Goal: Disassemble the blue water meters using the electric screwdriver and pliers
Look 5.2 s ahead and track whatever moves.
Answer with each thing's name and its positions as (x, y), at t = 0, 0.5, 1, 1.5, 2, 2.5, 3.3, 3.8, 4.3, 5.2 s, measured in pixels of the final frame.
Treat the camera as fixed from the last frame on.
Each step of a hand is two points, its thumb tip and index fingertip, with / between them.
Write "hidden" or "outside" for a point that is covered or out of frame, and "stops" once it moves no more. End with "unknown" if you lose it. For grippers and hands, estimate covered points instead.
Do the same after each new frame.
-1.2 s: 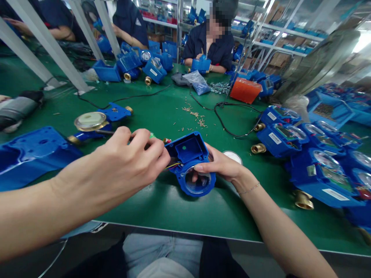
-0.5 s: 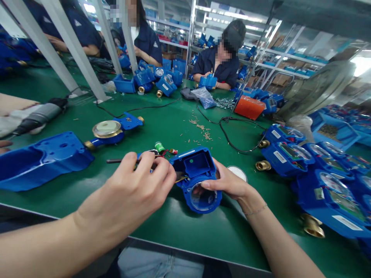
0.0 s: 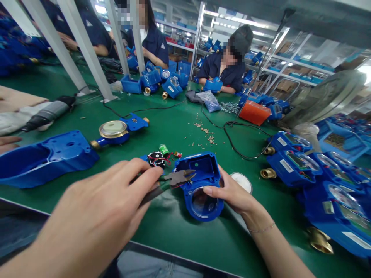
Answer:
blue meter cover with clear window: (201, 186) (197, 184) (195, 184) (195, 186) (196, 187) (198, 186) (200, 189) (199, 192) (206, 177) (202, 173)
cutting pliers: (169, 181) (191, 183) (167, 172) (173, 177) (174, 175) (173, 175) (155, 151) (157, 153) (138, 144) (131, 155)
left hand: (154, 191)/(165, 175) (176, 185)/(183, 184) (141, 176)/(154, 172) (151, 172)/(160, 171) (154, 172)/(162, 172) (159, 170)/(164, 167) (174, 177)/(172, 172) (174, 180)/(177, 175) (138, 144)/(138, 138) (176, 178)/(181, 177)
right hand: (204, 190)/(201, 168) (198, 189)/(199, 167) (195, 187)/(199, 168) (195, 191)/(198, 167) (197, 192)/(198, 164) (200, 192)/(198, 166) (202, 195)/(193, 165) (205, 194)/(191, 174) (212, 192)/(206, 164) (200, 187)/(204, 158)

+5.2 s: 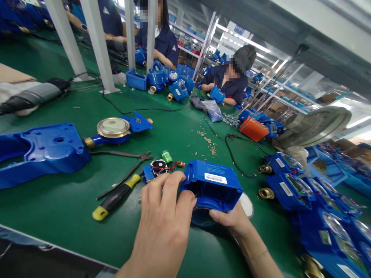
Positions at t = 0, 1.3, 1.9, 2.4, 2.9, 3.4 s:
blue meter cover with clear window: (210, 192) (204, 188) (204, 190) (207, 188) (208, 189) (211, 165)
wired electronics module with battery and white sensor: (158, 168) (158, 168) (158, 168) (158, 168) (190, 170) (157, 176)
left hand: (186, 198)/(191, 198) (189, 186)/(195, 190) (184, 180)/(188, 182) (194, 182)/(195, 184) (185, 171)/(188, 165) (132, 206)/(133, 202)
right hand: (210, 210)/(211, 173) (206, 207)/(209, 171) (203, 208)/(211, 173) (206, 208)/(213, 172) (212, 195)/(211, 176) (214, 157)/(210, 161)

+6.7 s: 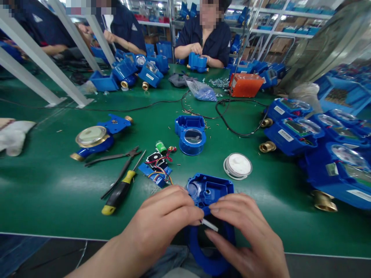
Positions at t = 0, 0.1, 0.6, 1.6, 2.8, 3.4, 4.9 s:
wired electronics module with battery and white sensor: (157, 166) (157, 167) (155, 169) (156, 170) (158, 166) (166, 163) (172, 171)
left hand: (192, 217)/(203, 222) (190, 212)/(202, 213) (174, 122)/(170, 124) (159, 151)/(166, 146) (156, 133)/(153, 140) (157, 126)/(156, 134) (176, 149)/(178, 153)
right hand: (210, 225)/(212, 221) (211, 223)/(213, 214) (183, 182)/(183, 174) (167, 179)/(183, 161) (167, 175)/(172, 161) (157, 155)/(163, 157) (162, 167)/(168, 171)

